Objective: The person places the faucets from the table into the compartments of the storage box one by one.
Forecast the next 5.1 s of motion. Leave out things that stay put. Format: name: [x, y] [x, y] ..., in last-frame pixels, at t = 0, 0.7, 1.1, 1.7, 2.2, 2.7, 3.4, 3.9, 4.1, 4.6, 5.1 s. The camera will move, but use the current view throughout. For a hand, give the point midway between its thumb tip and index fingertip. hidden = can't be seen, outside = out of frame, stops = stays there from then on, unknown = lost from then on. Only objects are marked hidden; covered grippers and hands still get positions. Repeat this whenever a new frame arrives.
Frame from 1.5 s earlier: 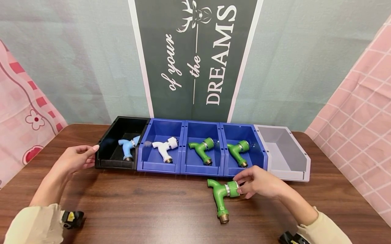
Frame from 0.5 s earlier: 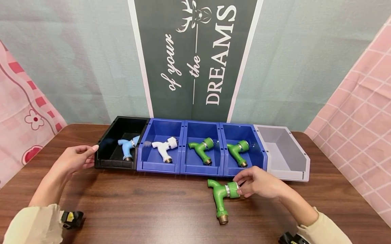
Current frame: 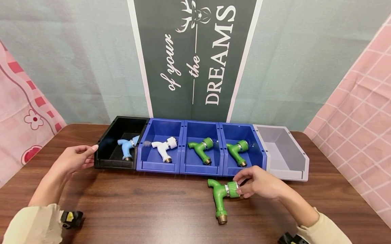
green plastic faucet: [220, 195] [220, 195] [220, 195] [223, 195] [226, 195] [232, 192] [237, 187] [245, 180] [249, 177] [259, 171] [266, 164]
right hand: [239, 190] [238, 188] [238, 188] [240, 188] [244, 186] [251, 182] [256, 176] [265, 170] [269, 167] [281, 160] [289, 154]

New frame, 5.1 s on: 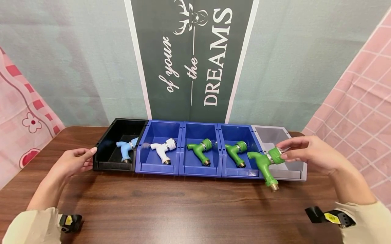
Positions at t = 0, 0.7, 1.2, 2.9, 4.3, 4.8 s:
green plastic faucet: [265, 164] [273, 155] [279, 151] hidden [270, 153] [269, 152]
right hand: [287, 154] [297, 145] [304, 140] unknown

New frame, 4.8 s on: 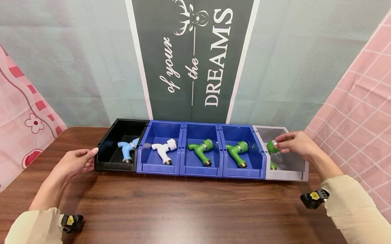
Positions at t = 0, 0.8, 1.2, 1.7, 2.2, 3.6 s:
right hand: [280, 144] [287, 146] [289, 147] [289, 148] [289, 148] [290, 151]

